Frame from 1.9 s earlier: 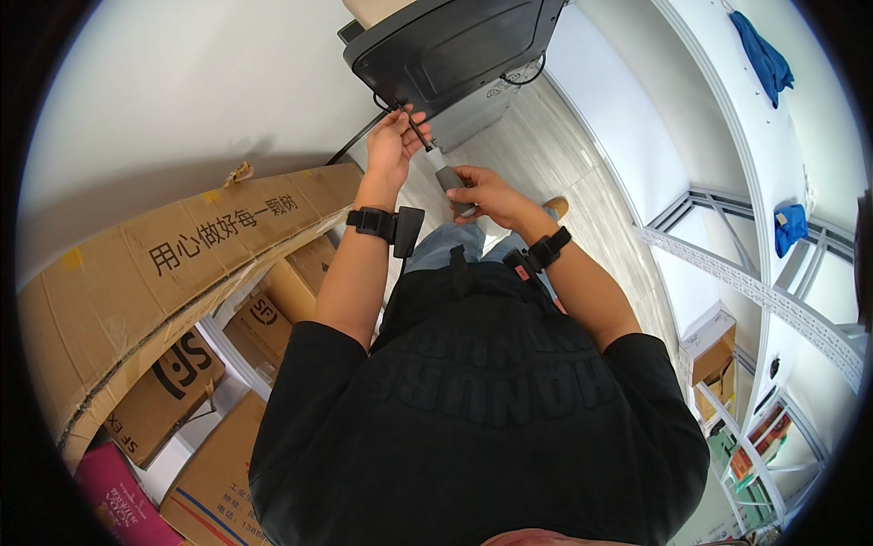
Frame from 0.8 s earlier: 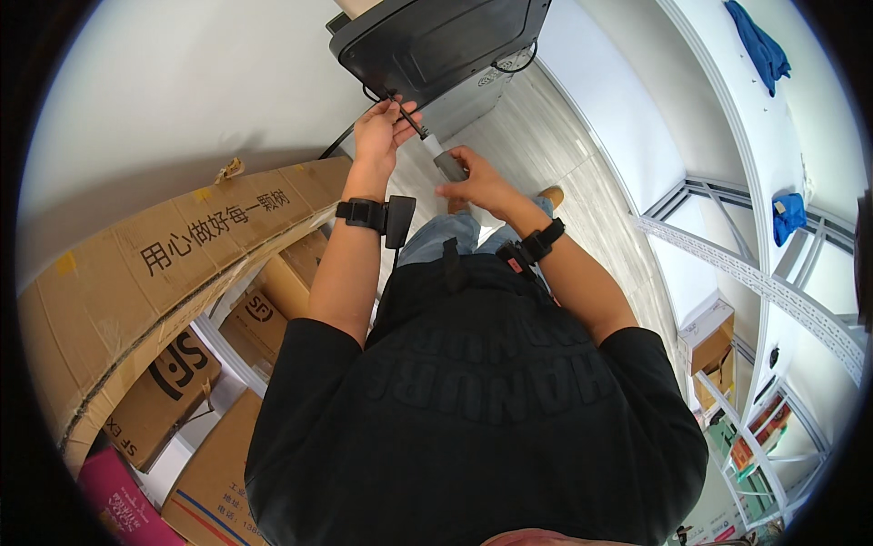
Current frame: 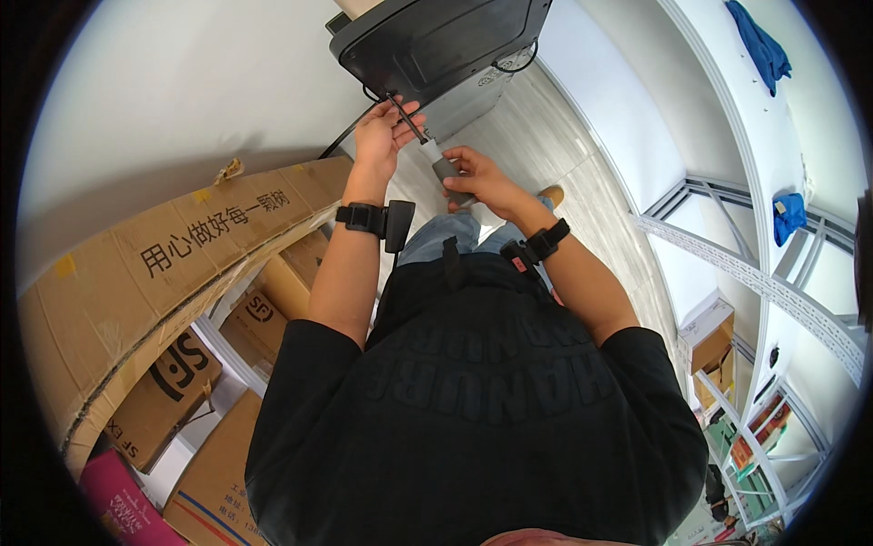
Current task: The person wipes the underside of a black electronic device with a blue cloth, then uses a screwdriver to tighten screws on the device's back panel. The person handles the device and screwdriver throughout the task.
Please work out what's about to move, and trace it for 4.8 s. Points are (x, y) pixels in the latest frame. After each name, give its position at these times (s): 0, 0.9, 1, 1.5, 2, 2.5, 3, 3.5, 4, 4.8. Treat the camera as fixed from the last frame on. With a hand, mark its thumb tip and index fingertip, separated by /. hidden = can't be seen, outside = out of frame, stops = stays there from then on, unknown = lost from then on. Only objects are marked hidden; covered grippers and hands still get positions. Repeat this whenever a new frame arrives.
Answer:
gray-handled screwdriver: (438, 160) (613, 165) (647, 165) (725, 153) (740, 133) (740, 126) (615, 97) (459, 165) (448, 168) (444, 167)
small metal screw: hidden (586, 88) (629, 87) (721, 59) (734, 62) (735, 62) (735, 62) hidden hidden hidden
left hand: (391, 107)/(402, 99) (575, 83)/(581, 86) (617, 80)/(623, 83) (712, 58)/(710, 59) (727, 66)/(727, 64) (721, 54)/(724, 50) (552, 48)/(560, 47) (405, 132)/(413, 125) (406, 125)/(414, 122) (413, 123)/(412, 123)
right hand: (446, 181)/(441, 158) (625, 180)/(610, 167) (658, 180)/(643, 167) (731, 165)/(718, 153) (747, 144)/(736, 134) (747, 140)/(736, 127) (632, 109)/(613, 103) (471, 167)/(464, 169) (459, 169)/(450, 172) (446, 182)/(450, 168)

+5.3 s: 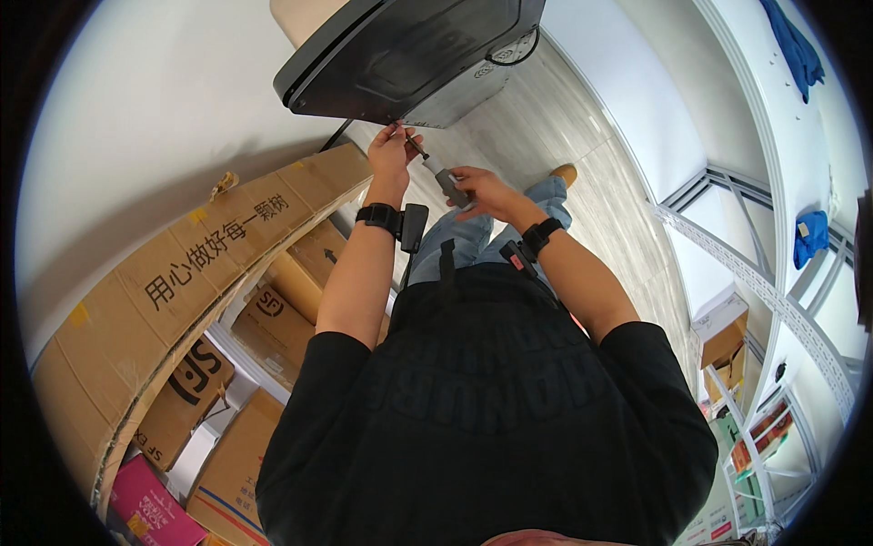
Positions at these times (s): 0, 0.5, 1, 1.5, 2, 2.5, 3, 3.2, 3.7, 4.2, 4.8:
gray-handled screwdriver: (438, 172) (440, 168) (436, 172) (435, 174) (434, 173) (434, 175) (436, 176) (447, 178) (586, 162) (726, 172) (749, 163)
small metal screw: hidden hidden hidden hidden hidden hidden hidden (399, 126) (544, 91) (730, 98) (751, 63)
left hand: (401, 126)/(402, 123) (407, 127)/(403, 126) (403, 128)/(401, 124) (399, 126)/(402, 125) (398, 124)/(401, 123) (395, 126)/(401, 122) (397, 129)/(400, 124) (406, 132)/(405, 125) (540, 83)/(548, 80) (731, 88)/(733, 92) (751, 63)/(749, 61)
right hand: (451, 184)/(445, 177) (442, 195)/(447, 172) (442, 202)/(443, 179) (441, 198)/(440, 184) (433, 202)/(439, 184) (439, 201)/(440, 180) (444, 203)/(443, 181) (457, 202)/(455, 181) (597, 188)/(586, 168) (732, 187)/(721, 177) (753, 178)/(744, 169)

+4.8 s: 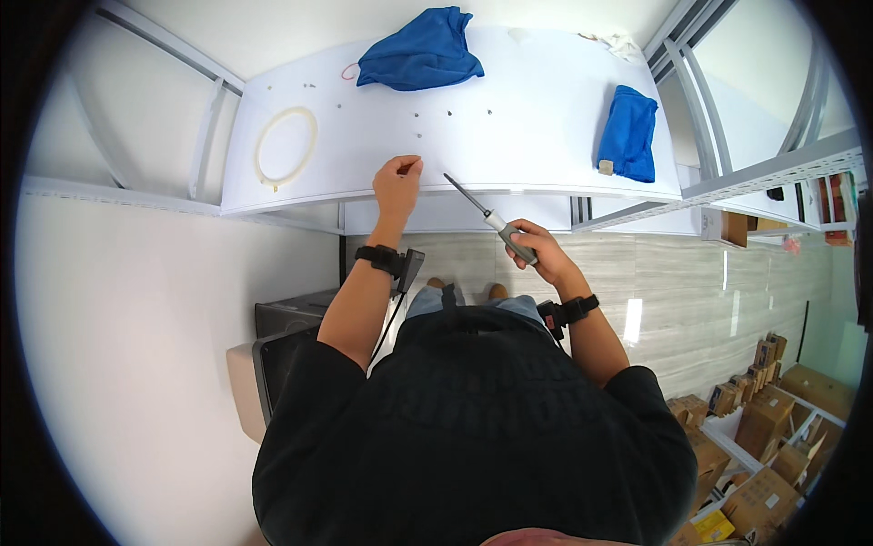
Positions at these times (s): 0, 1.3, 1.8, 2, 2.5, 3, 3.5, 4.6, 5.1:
gray-handled screwdriver: (501, 227) (385, 317) (366, 336) (364, 339) (362, 337) (358, 337) (356, 338) (360, 337) (363, 336)
left hand: (417, 161)/(417, 159) (338, 320)/(340, 311) (325, 330)/(329, 319) stops
right hand: (513, 233)/(506, 232) (398, 315)/(396, 314) (379, 334)/(373, 332) (376, 339)/(370, 336) (375, 335)/(369, 333) (373, 333)/(365, 333) (366, 340)/(361, 334) (373, 347)/(363, 328) (376, 348)/(366, 328)

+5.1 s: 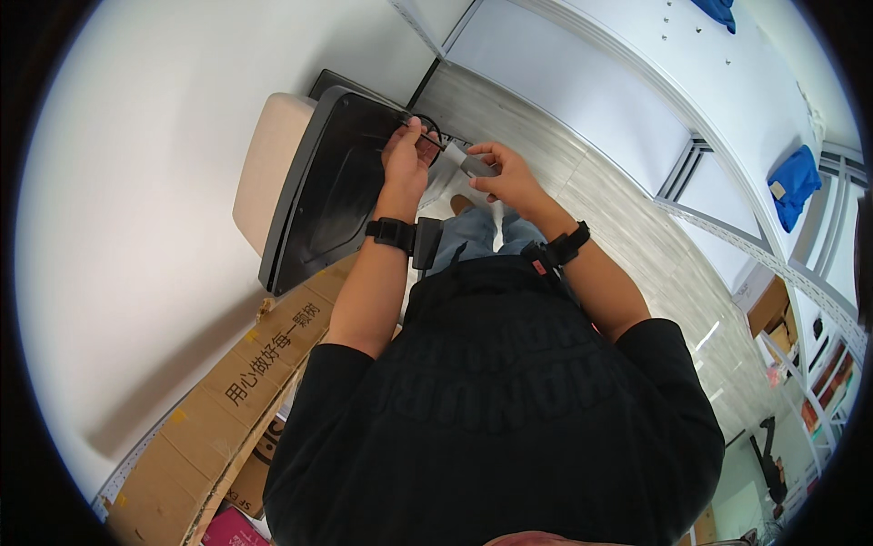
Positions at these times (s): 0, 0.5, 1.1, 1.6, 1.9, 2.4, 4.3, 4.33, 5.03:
gray-handled screwdriver: (462, 158) (461, 160) (461, 160) (460, 158) (461, 160) (461, 160) (611, 152) (623, 148) (742, 130)
small metal screw: hidden hidden hidden hidden hidden hidden (520, 67) (529, 64) (710, 74)
left hand: (412, 120)/(415, 124) (410, 119)/(414, 120) (409, 122)/(412, 119) (409, 122)/(411, 122) (406, 121)/(412, 119) (407, 122)/(411, 119) (512, 68)/(519, 70) (525, 65)/(532, 65) (709, 78)/(708, 72)
right hand: (472, 180)/(470, 152) (477, 169)/(467, 156) (481, 161)/(467, 157) (477, 168)/(469, 153) (478, 170)/(468, 157) (480, 163)/(468, 159) (628, 167)/(617, 149) (640, 164)/(628, 146) (748, 148)/(738, 135)

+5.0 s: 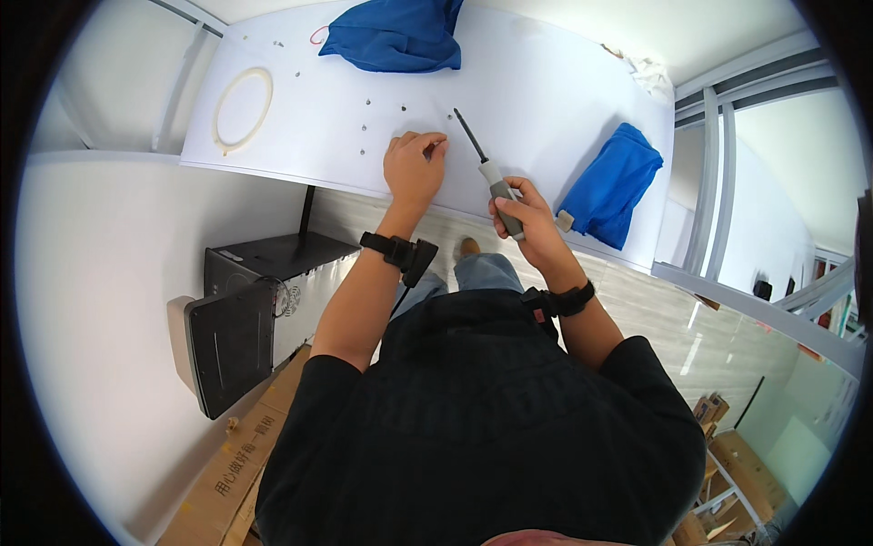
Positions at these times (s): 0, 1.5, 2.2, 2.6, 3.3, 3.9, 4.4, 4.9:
gray-handled screwdriver: (494, 179) (223, 344) (213, 347) (213, 313) (221, 302) (237, 289) (200, 250) (202, 69)
black back panel: (232, 348) (232, 348) (239, 352) (240, 350) (247, 350) (257, 334) (237, 311) (222, 191)
left hand: (443, 144)/(442, 138) (221, 406)/(213, 405) (225, 407)/(223, 401) (228, 408)/(226, 402) (233, 409)/(229, 403) (246, 395)/(248, 394) (234, 382)/(233, 379) (221, 285)/(212, 277)
right hand: (500, 199)/(498, 184) (230, 361)/(229, 353) (217, 353)/(206, 344) (217, 319)/(205, 309) (225, 311)/(212, 298) (231, 301)/(234, 290) (196, 261)/(203, 251) (186, 88)/(200, 75)

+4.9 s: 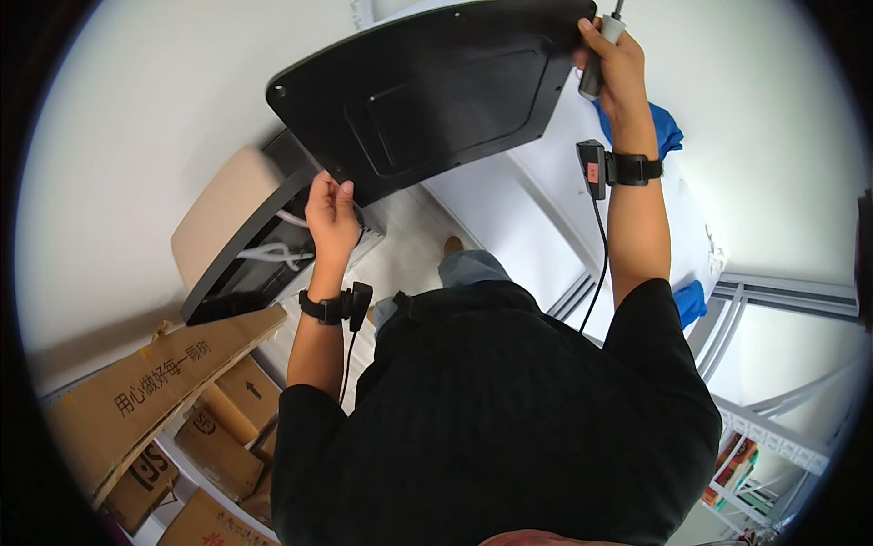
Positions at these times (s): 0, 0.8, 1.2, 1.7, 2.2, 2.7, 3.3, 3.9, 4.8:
gray-handled screwdriver: (608, 35) (592, 73) (588, 75) (597, 93) (424, 252) (409, 251) (403, 252) stops
black back panel: (434, 98) (504, 58) (502, 64) (500, 63) hidden hidden hidden hidden hidden
left hand: (346, 183)/(340, 165) (428, 74)/(430, 70) (435, 80)/(422, 70) (426, 116)/(417, 109) (389, 238)/(398, 234) (377, 224)/(387, 218) (373, 228)/(376, 213) stops
right hand: (582, 22)/(587, 26) (582, 78)/(588, 66) (576, 80)/(584, 73) (585, 101)/(584, 86) (428, 265)/(426, 245) (419, 265)/(411, 245) (413, 269)/(417, 261) (411, 268)/(416, 260) (412, 270)/(403, 270)

